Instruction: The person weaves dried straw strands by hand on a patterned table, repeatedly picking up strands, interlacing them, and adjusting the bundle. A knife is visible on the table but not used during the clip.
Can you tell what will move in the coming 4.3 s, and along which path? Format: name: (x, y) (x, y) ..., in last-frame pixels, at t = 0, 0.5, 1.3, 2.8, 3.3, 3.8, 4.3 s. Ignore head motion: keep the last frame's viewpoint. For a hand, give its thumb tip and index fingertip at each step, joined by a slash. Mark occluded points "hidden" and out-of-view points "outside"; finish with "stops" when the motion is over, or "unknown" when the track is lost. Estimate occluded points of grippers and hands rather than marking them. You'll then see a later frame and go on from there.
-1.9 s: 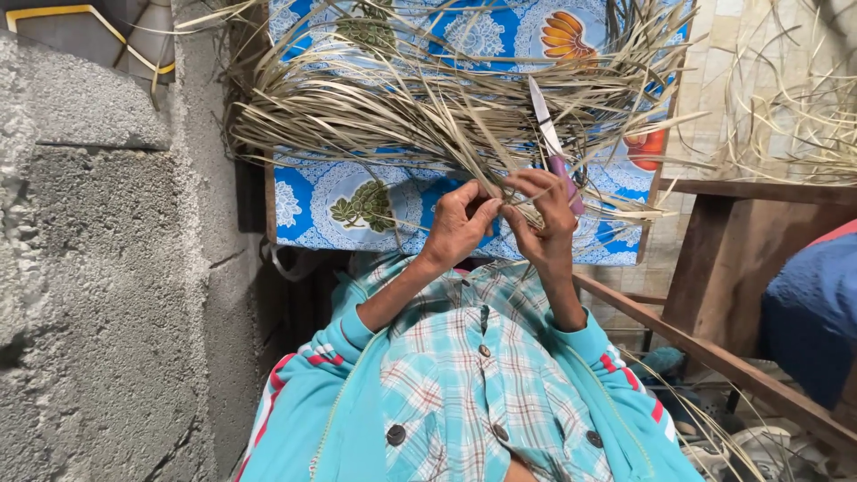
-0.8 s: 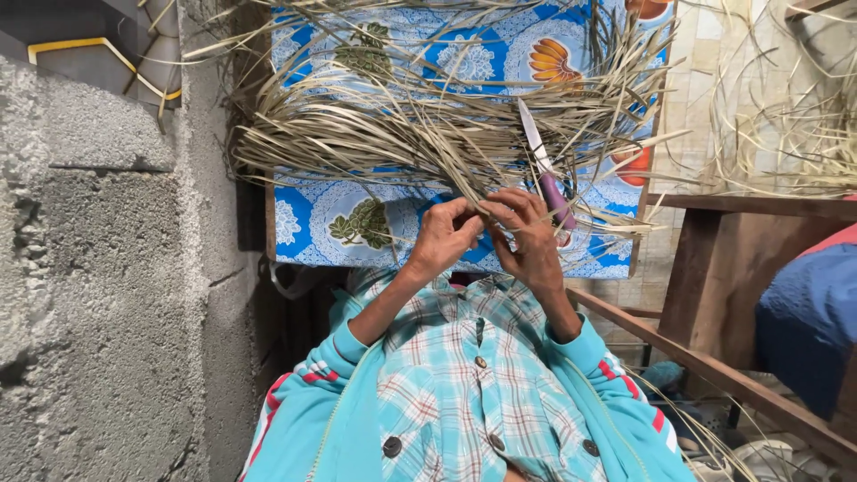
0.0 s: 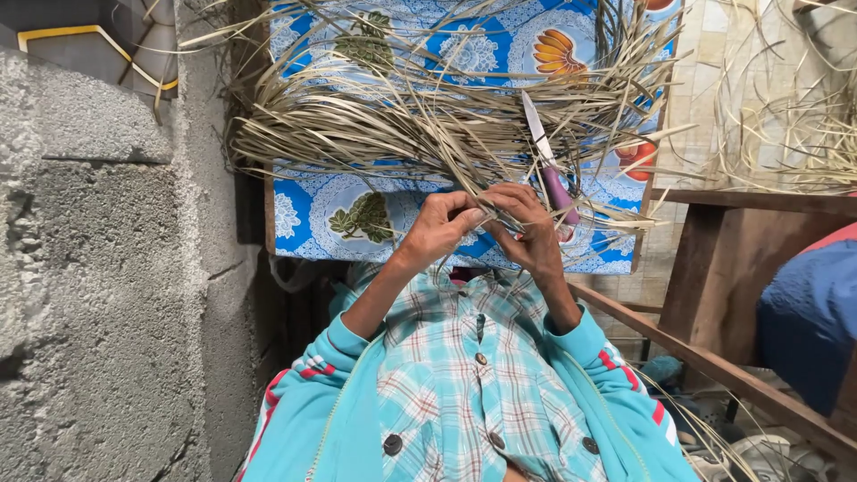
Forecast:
small bunch of dried straw strands: (485, 205) (485, 204) (489, 181) (479, 146) (484, 152) (483, 158) (478, 161)
left hand: (484, 212)/(482, 219) (488, 212)/(489, 217) (488, 183)/(477, 165) (485, 177)/(477, 142) (490, 175)/(483, 145) (496, 185)/(486, 153) (481, 170)/(480, 172)
right hand: (480, 221)/(481, 198) (484, 223)/(484, 200) (485, 191)/(481, 163) (476, 148)/(474, 131) (476, 168)/(472, 135) (473, 173)/(473, 131) (465, 167)/(466, 135)

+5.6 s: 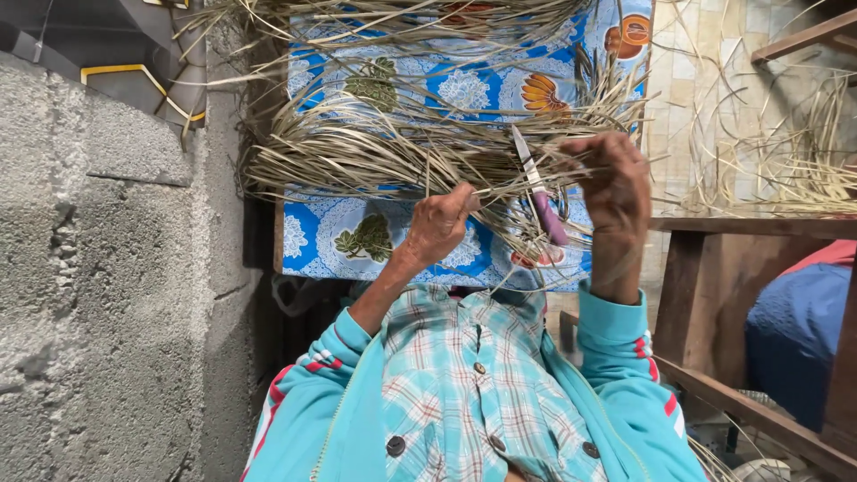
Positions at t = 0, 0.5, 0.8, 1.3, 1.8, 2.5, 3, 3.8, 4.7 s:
small bunch of dried straw strands: (506, 185) (551, 187) (555, 185) (515, 196) (480, 200) (487, 208) (479, 201) (486, 203) (507, 206)
left hand: (476, 199)/(473, 211) (473, 204)/(472, 221) (465, 204)/(459, 229) (462, 203)/(468, 218) (462, 200)/(471, 211) (483, 194)/(490, 210) (472, 195)/(479, 207) (492, 210)/(503, 223) (488, 216)/(475, 231)
right hand: (610, 132)/(598, 143) (745, 106)/(734, 112) (778, 97)/(770, 102) (742, 110)/(735, 117) (587, 139)/(591, 124) (491, 229)/(491, 234) (562, 187)/(562, 182) (472, 197)/(464, 191) (599, 130)/(582, 154)

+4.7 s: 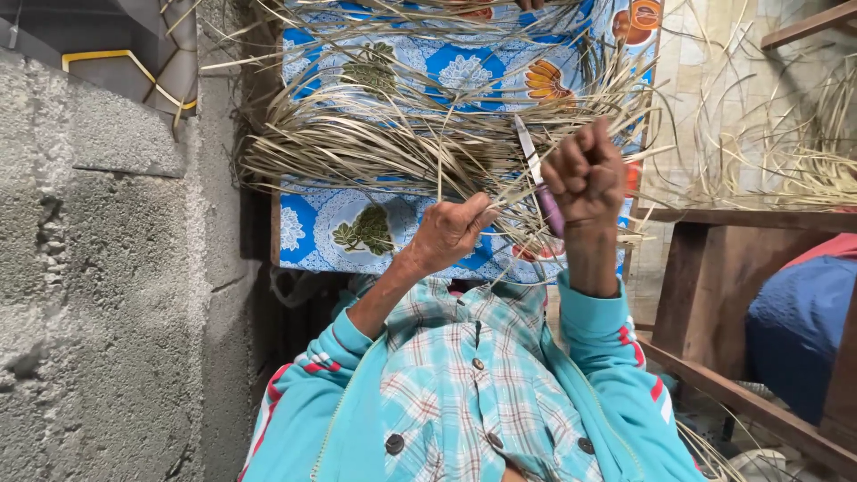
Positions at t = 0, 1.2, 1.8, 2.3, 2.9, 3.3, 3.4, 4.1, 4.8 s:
small bunch of dried straw strands: (512, 198) (551, 207) (727, 206) hidden hidden hidden hidden hidden hidden
few long dried straw strands: hidden hidden hidden hidden outside outside outside outside (542, 5)
left hand: (492, 209)/(478, 224) (349, 198)/(338, 200) (257, 182)/(260, 172) (262, 196)/(238, 151) (273, 180)/(269, 158) (283, 168)/(283, 148) (290, 159)/(290, 140) (549, 5)/outside (537, 13)/(536, 6)
right hand: (609, 120)/(591, 145) (853, 210)/(849, 231) (697, 196)/(745, 202) (659, 57)/(657, 51) outside outside/(596, 3) outside/(596, 4) (560, 8)/(566, 25) (544, 24)/(547, 26)

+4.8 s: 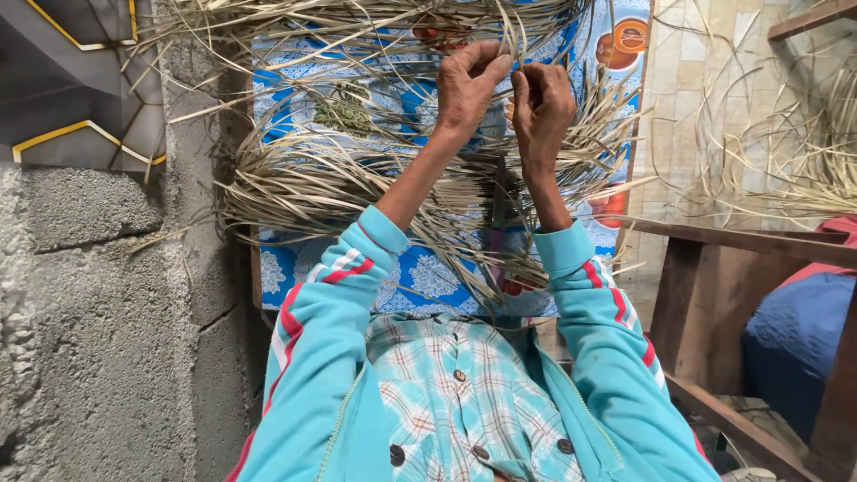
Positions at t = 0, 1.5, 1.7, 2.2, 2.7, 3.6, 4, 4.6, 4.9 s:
few long dried straw strands: (514, 51) (503, 59) (489, 57) (448, 39) (470, 66) (409, 31) (460, 10) (442, 80) (443, 81)
left hand: (510, 58)/(510, 50) (502, 70)/(510, 67) (492, 72)/(500, 67) (447, 55)/(469, 52) (464, 87)/(458, 88) outside (442, 26)/(443, 30) (437, 97)/(438, 97) (438, 92)/(439, 92)
right hand: (517, 72)/(521, 73) (510, 53)/(505, 65) (528, 37)/(527, 44) (547, 42)/(547, 27) (478, 80)/(423, 101) (483, 55)/(469, 66) (491, 62)/(485, 72) (446, 79)/(447, 87) (448, 74)/(449, 82)

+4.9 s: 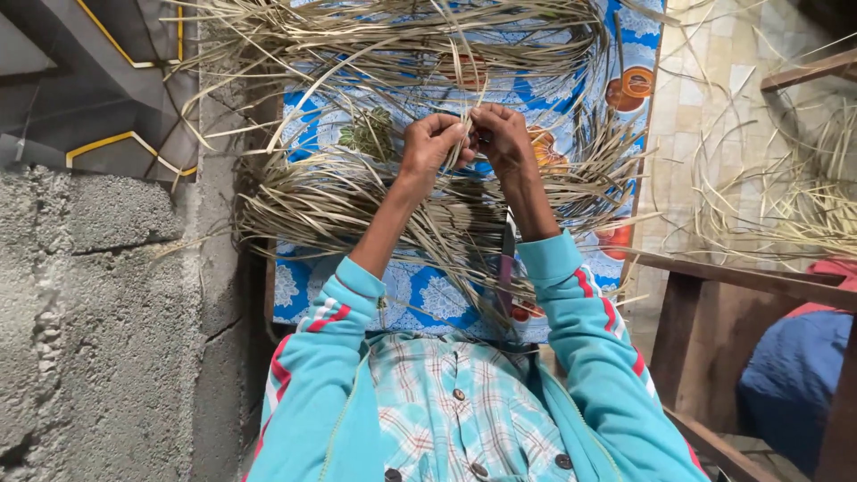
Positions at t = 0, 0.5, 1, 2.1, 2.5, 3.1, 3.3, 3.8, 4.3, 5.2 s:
left hand: (464, 124)/(463, 125) (470, 124)/(470, 124) (470, 127)/(470, 127) (469, 125)/(467, 122) (470, 129)/(466, 129) (461, 140)/(458, 138) (455, 148)/(452, 144) (459, 151)/(458, 145) (458, 151)/(458, 142) (455, 155)/(459, 152)
right hand: (472, 109)/(472, 115) (479, 110)/(479, 116) (478, 111)/(481, 122) (494, 110)/(492, 115) (702, 97)/(716, 120) (540, 86)/(532, 92) (467, 98)/(466, 104) (488, 91)/(488, 99) (476, 82)/(475, 88) (469, 92)/(470, 95)

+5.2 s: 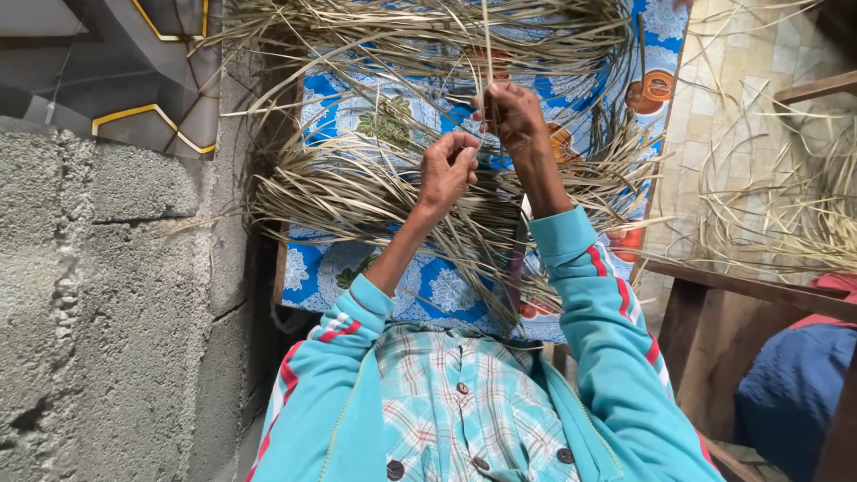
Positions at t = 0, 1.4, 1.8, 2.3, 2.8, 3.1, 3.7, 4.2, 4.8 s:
few long dried straw strands: (482, 118) (485, 129) (486, 137) (488, 134) (483, 131) (489, 133) (488, 137) (493, 135) (496, 142)
left hand: (472, 149)/(477, 145) (476, 144)/(479, 137) (484, 145)/(484, 144) (489, 139)/(486, 142) (480, 135)/(476, 136) (487, 138)/(484, 133) (486, 140)/(484, 141) (480, 138)/(479, 136) (490, 155)/(492, 148)
right hand: (490, 87)/(490, 90) (492, 129)/(494, 135) (490, 144)/(492, 151) (495, 133)/(494, 137) (488, 137)/(487, 143) (495, 139)/(492, 147) (494, 137)/(495, 145) (511, 111)/(509, 115) (503, 130)/(501, 129)

